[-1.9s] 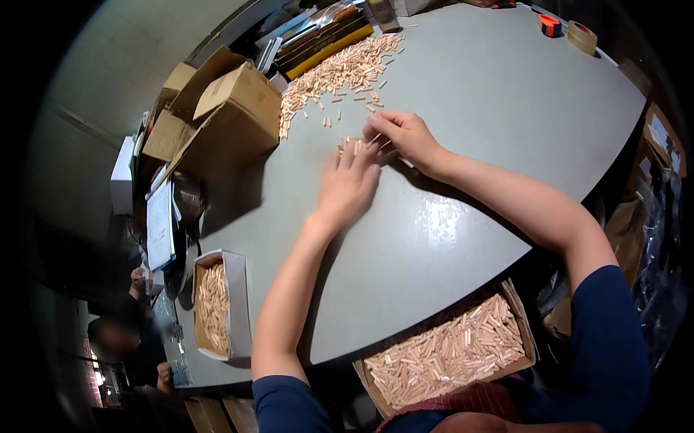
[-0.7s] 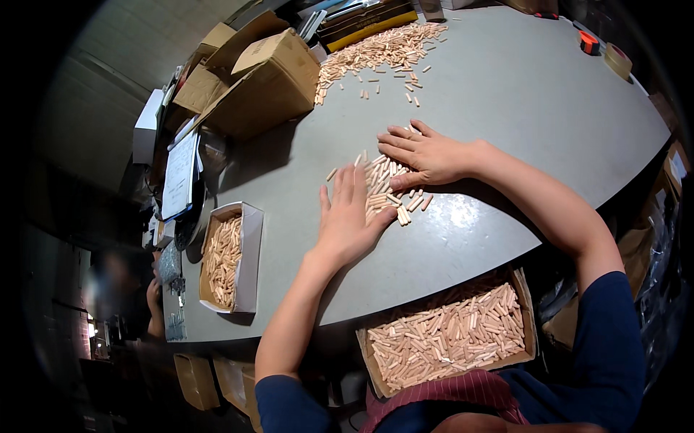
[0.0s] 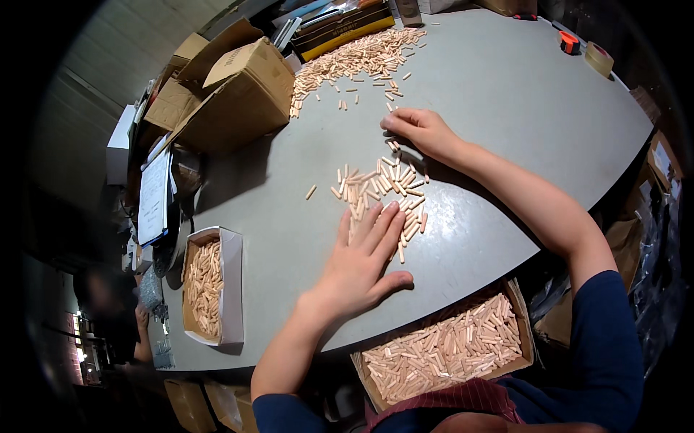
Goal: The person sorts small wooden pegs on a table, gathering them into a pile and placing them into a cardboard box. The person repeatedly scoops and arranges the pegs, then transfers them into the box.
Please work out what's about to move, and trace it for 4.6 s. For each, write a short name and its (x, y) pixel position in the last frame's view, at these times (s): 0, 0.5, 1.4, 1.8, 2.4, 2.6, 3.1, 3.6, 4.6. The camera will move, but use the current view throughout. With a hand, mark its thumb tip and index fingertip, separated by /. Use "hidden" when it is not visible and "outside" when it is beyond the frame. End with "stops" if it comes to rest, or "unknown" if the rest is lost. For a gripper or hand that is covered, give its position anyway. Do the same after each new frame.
bunch of small wooden pegs: (382, 195) (389, 215) (388, 224) (387, 231) (385, 216) stops
left hand: (412, 277)/(398, 215) (344, 222)/(339, 193) (361, 224)/(355, 203) (369, 223)/(357, 205) (207, 214)/(206, 198) (319, 196)/(321, 181) (347, 213)/(355, 190) (345, 216)/(355, 197) (339, 219)/(348, 201)
right hand: (386, 123)/(382, 130) (399, 185)/(400, 174) (378, 198)/(379, 188) (368, 210)/(367, 208) (389, 141)/(381, 140) (384, 177)/(368, 168) (382, 153)/(381, 154) (404, 125)/(396, 119) (409, 144)/(384, 145)

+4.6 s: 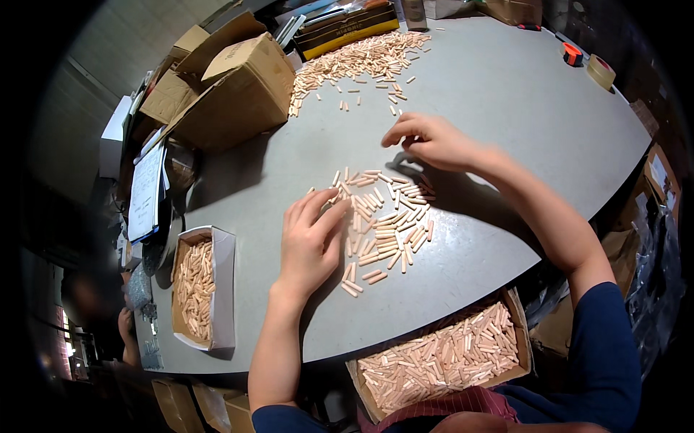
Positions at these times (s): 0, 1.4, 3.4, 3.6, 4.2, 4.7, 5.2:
bunch of small wooden pegs: (388, 220) (378, 227) (383, 223) (383, 217) (373, 209) (383, 222) (384, 227)
left hand: (337, 224)/(347, 205) (513, 324)/(495, 246) (431, 316)/(436, 261) (431, 369)/(440, 304) (436, 278)/(426, 215) (405, 305)/(399, 248) (340, 195)/(329, 176)
right hand: (411, 149)/(385, 149) (393, 137)/(387, 135) (391, 136)/(385, 127) (394, 136)/(386, 129) (389, 137)/(384, 127) (393, 137)/(387, 127) (394, 141)/(385, 127)

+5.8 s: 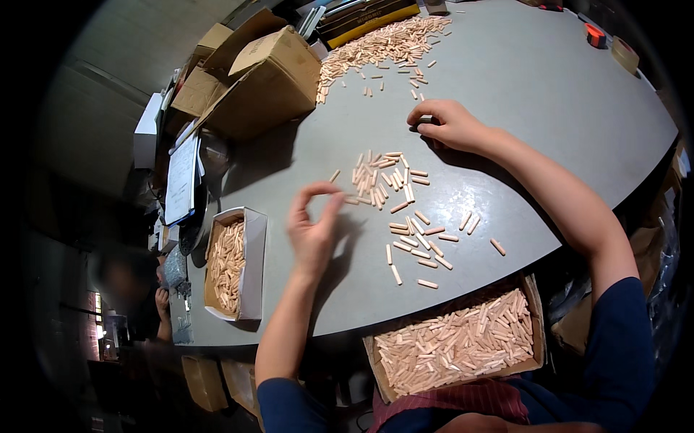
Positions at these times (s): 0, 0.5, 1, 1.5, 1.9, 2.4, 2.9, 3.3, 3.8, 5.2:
bunch of small wooden pegs: (404, 206) (404, 206) (415, 212) (421, 224) (410, 226) stops
left hand: (333, 197)/(329, 192) (296, 214)/(291, 194) (394, 181)/(400, 155) (410, 255)/(400, 203) (325, 258)/(319, 230) (372, 302)/(375, 264) (357, 236)/(358, 205) (391, 209)/(394, 191) (384, 213)/(388, 196) (338, 209)/(325, 184)

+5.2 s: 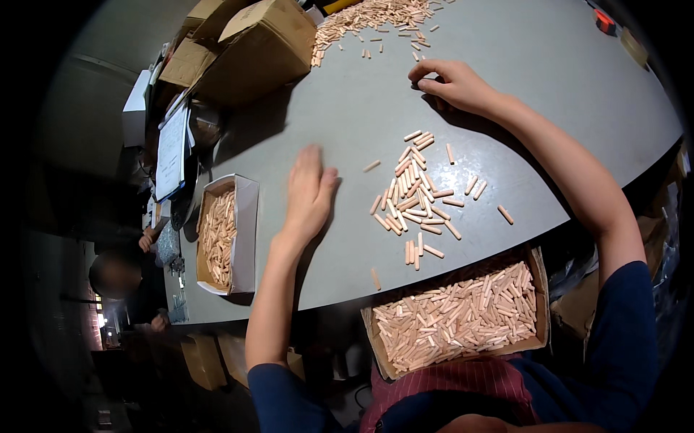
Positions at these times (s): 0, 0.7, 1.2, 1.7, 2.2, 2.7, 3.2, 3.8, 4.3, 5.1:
bunch of small wooden pegs: (415, 193) (425, 213) (429, 206) (429, 206) (432, 207) (441, 243) (483, 221) (483, 221) (480, 223) hidden
left hand: (333, 173)/(319, 148) (329, 263)/(369, 231) (387, 291)/(351, 232) (332, 255)/(353, 224) (424, 133)/(441, 126) (413, 219)/(448, 219) (417, 187)/(447, 178) (479, 174)/(493, 167) (451, 246)/(451, 230) (500, 290)/(500, 276)

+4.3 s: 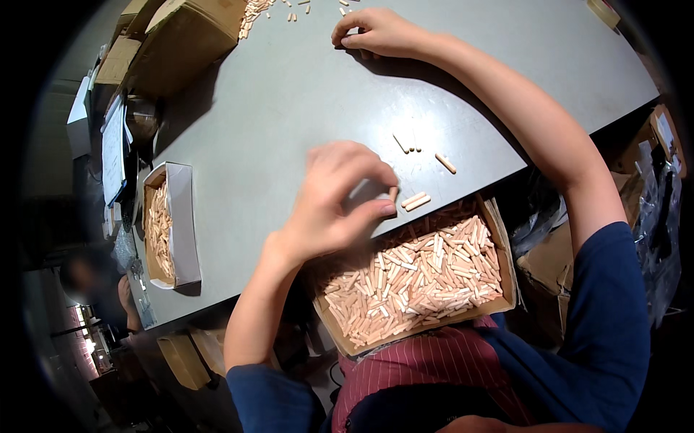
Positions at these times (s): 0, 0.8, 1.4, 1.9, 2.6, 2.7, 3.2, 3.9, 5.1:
brown cardboard box of pegs: (413, 275) (413, 275) (413, 275) (406, 281) (426, 255) (423, 255) (446, 230) (524, 88) (540, 11)
left hand: (386, 206)/(383, 188) (445, 253)/(445, 236) (149, 254)/(143, 247) (328, 308)/(326, 284) (358, 319)/(329, 256) (354, 319)/(326, 255) (324, 287)/(327, 213) (444, 13)/(430, 1) (188, 98)/(167, 118)
right hand: (343, 44)/(336, 44) (343, 40)/(338, 41) (345, 40)/(338, 43) (379, 73)/(357, 57) (528, 216)/(493, 202) (524, 219)/(497, 203) (579, 228)/(541, 194) (621, 185)/(615, 145) (482, 39)/(460, 5)

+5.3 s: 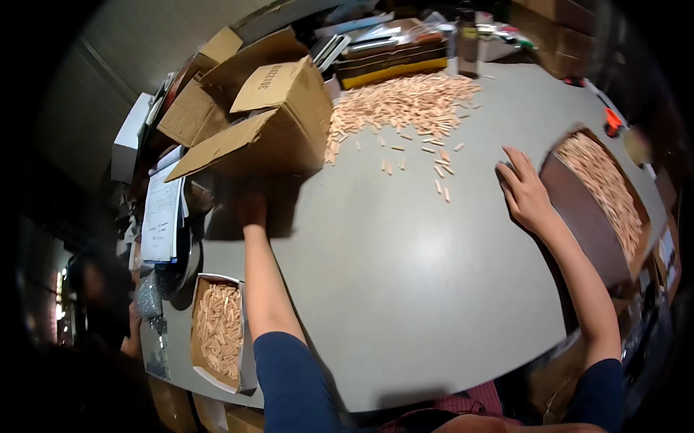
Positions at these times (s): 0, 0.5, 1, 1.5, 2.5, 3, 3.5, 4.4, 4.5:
left hand: (262, 181)/(248, 181) (362, 181)/(331, 179) (340, 232)/(320, 205) (220, 290)/(196, 294) (219, 289)/(217, 292) (212, 289)/(213, 294) (222, 286)/(223, 291) (343, 285)/(332, 254) (347, 282)/(332, 255)
right hand: (511, 180)/(507, 162) (471, 128)/(468, 124) (480, 121)/(476, 118) (531, 200)/(530, 191) (525, 204)/(527, 193) (528, 203)/(530, 193) (528, 204)/(529, 193) (526, 201)/(527, 186) (527, 197)/(528, 182)

